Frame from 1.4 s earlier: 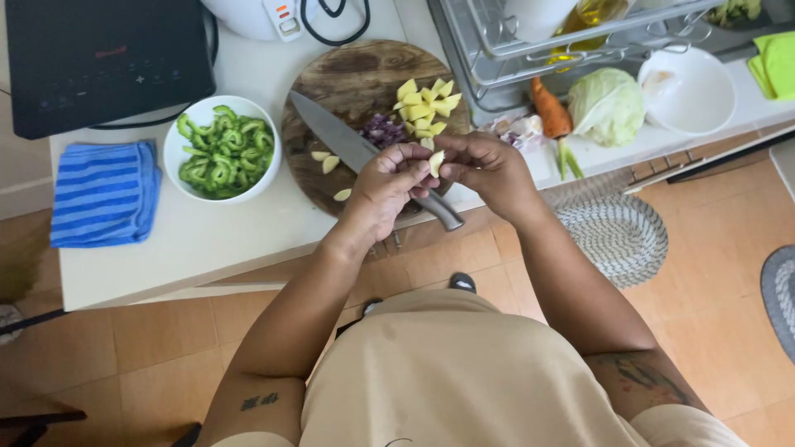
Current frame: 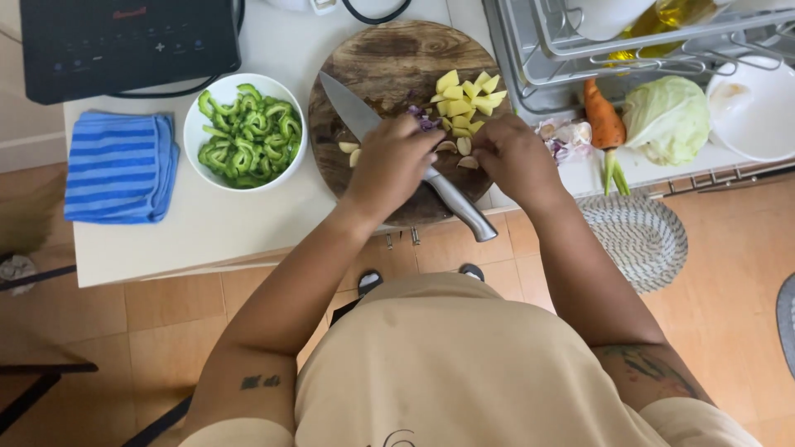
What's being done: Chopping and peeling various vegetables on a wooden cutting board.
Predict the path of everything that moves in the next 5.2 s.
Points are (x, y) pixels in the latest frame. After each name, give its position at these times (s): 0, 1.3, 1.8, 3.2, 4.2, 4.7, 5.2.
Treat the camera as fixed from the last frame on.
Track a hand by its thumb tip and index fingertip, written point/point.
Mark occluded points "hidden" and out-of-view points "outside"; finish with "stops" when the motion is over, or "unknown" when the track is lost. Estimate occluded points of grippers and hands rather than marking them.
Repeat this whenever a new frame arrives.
garlic clove: (446, 147) (548, 125) (564, 125) (550, 117) (545, 129) (542, 135) (534, 133)
left hand: (436, 155)/(437, 136) (548, 133)/(543, 127) (560, 124)/(561, 122) (549, 113)/(556, 104) (555, 121)/(557, 117) (539, 121)/(545, 125) (533, 124)/(532, 123)
right hand: (476, 155)/(478, 143) (554, 129)/(554, 128) (572, 128)/(576, 131) (559, 137)/(561, 131) (548, 131)/(549, 138) (562, 125)/(572, 124) (568, 120)/(574, 118)

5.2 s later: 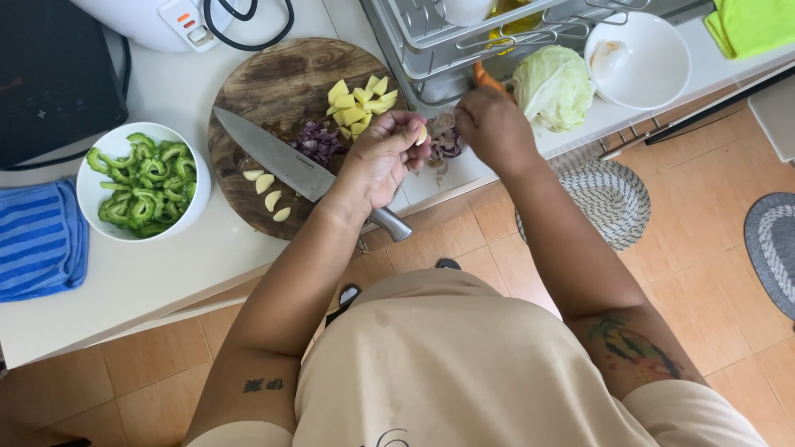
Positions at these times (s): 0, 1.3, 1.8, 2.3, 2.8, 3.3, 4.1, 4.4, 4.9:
garlic clove: (421, 134) (433, 125) (433, 120) (433, 115) (437, 120) (405, 111) (431, 124) (427, 123) (346, 129)
left hand: (417, 126)/(418, 125) (432, 133)/(433, 122) (432, 139)/(441, 130) (430, 125)/(436, 110) (436, 128)/(436, 114) (411, 115)/(412, 106) (434, 128)/(434, 118) (428, 120)/(433, 112) (347, 128)/(346, 122)
right hand: (458, 114)/(462, 112) (440, 130)/(437, 128) (445, 135)/(447, 136) (451, 123)/(448, 124) (443, 122)/(445, 120) (450, 117)/(457, 116) (438, 127)/(436, 129) (445, 126)/(442, 130) (440, 122)/(452, 120)

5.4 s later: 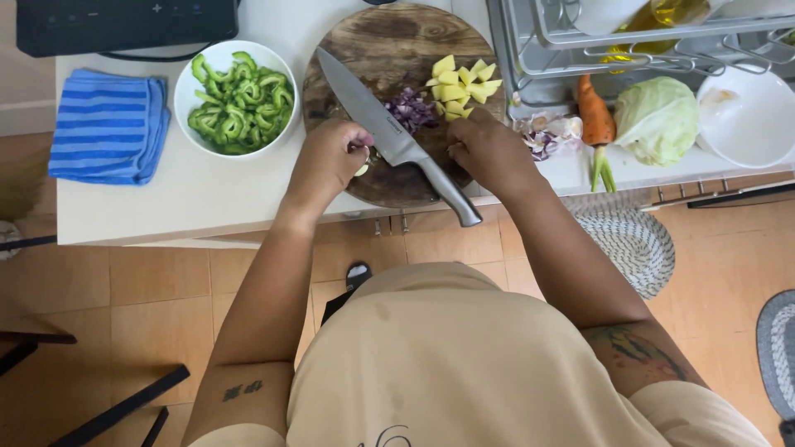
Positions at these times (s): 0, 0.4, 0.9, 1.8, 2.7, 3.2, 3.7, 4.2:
garlic clove: (368, 151) (381, 151) (400, 150) stops
garlic clove: (470, 146) (468, 143) (488, 138) (527, 127) (530, 132) (537, 137) (541, 146) (538, 134)
left hand: (369, 151)/(369, 141) (436, 137)/(432, 121) (446, 140)/(460, 136) (513, 134)/(517, 124) (524, 142)/(528, 123) (527, 145)/(528, 131) (532, 156)/(531, 148) (524, 140)/(519, 130)
right hand: (452, 153)/(456, 142) (467, 144)/(470, 136) (488, 155)/(486, 142) (534, 132)/(534, 123) (525, 148)/(540, 135) (535, 152)/(549, 140) (538, 154)/(547, 149) (540, 144)/(545, 134)

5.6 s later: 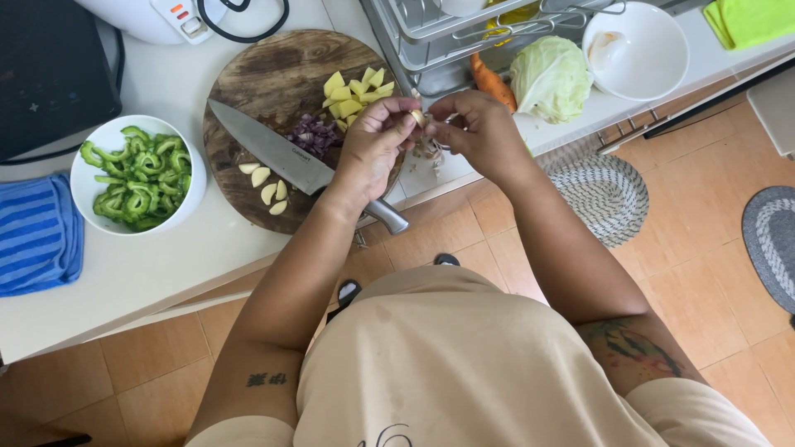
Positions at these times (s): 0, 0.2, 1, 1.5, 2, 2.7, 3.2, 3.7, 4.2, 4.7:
garlic clove: (416, 117) (423, 120) (420, 121) (434, 126) (417, 128) (423, 121) (426, 124) (435, 130) (418, 129) (427, 117)
left hand: (411, 118)/(414, 105) (420, 124)/(422, 104) (413, 124)/(414, 103) (426, 133)/(432, 120) (410, 126)/(413, 117) (428, 128)/(428, 112) (428, 128)/(428, 113) (435, 133)/(442, 120) (419, 130)/(421, 120) (424, 118)/(420, 110)
right hand: (429, 130)/(433, 118) (430, 125)/(432, 121) (429, 135)/(431, 122) (435, 138)/(441, 134) (448, 131)/(455, 122) (435, 133)/(437, 125) (434, 133)/(438, 128) (454, 121)/(460, 122) (442, 132)/(442, 111) (437, 118)/(440, 112)

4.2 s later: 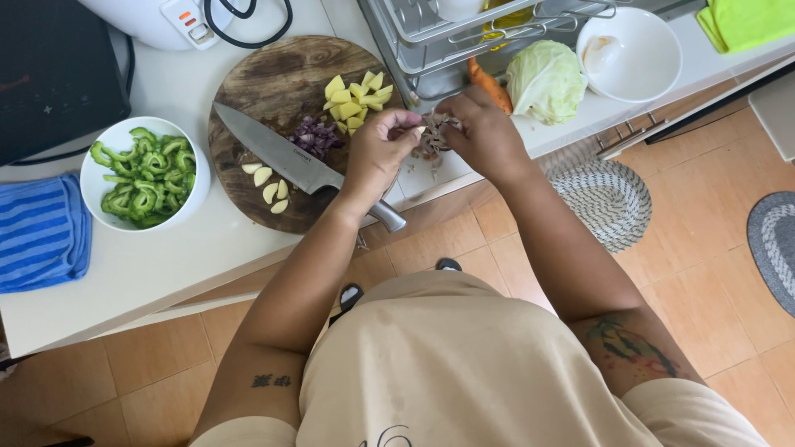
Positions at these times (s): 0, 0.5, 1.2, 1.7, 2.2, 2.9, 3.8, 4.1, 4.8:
garlic clove: (419, 130) (428, 118) (415, 120) (423, 117) (421, 115) (431, 118) (433, 122) (438, 122) (429, 118)
left hand: (419, 131)/(421, 121) (425, 119)/(420, 111) (417, 122)/(410, 112) (424, 124)/(422, 109) (420, 120)/(419, 108) (431, 124)/(434, 109) (425, 127)/(427, 118) (432, 130)/(434, 120) (432, 126)/(433, 115)
right hand: (443, 133)/(443, 113) (437, 119)/(440, 113) (454, 126)/(447, 120) (429, 123)/(427, 115) (429, 128)/(426, 116) (436, 124)/(446, 119) (438, 127)/(437, 119) (445, 125)/(447, 124) (446, 118)/(441, 120)

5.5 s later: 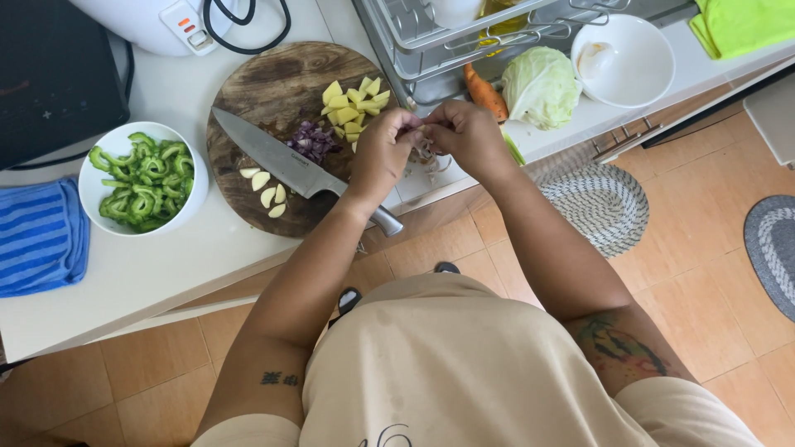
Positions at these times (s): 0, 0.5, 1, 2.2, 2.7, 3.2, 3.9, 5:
steel chef's knife: (301, 170) (301, 170) (294, 181) (379, 121) (316, 178) (327, 147) (307, 168) (298, 172)
garlic clove: (416, 128) (381, 114) (205, 183) (215, 184) stops
garlic clove: hidden hidden hidden hidden (234, 168) (281, 154) hidden (350, 155)
left hand: (424, 132)/(419, 125) (386, 113)/(391, 98) (255, 165)/(245, 159) (359, 172)/(355, 168) (232, 163)/(235, 157) (285, 160)/(274, 163) (238, 171)/(238, 175) (351, 166)/(350, 152)
right hand: (426, 128)/(427, 125) (432, 137)/(436, 131) (334, 211)/(340, 174) (402, 162)/(400, 140) (360, 199)/(348, 178) (362, 177)/(361, 159) (336, 188)/(333, 166) (361, 157)/(361, 156)

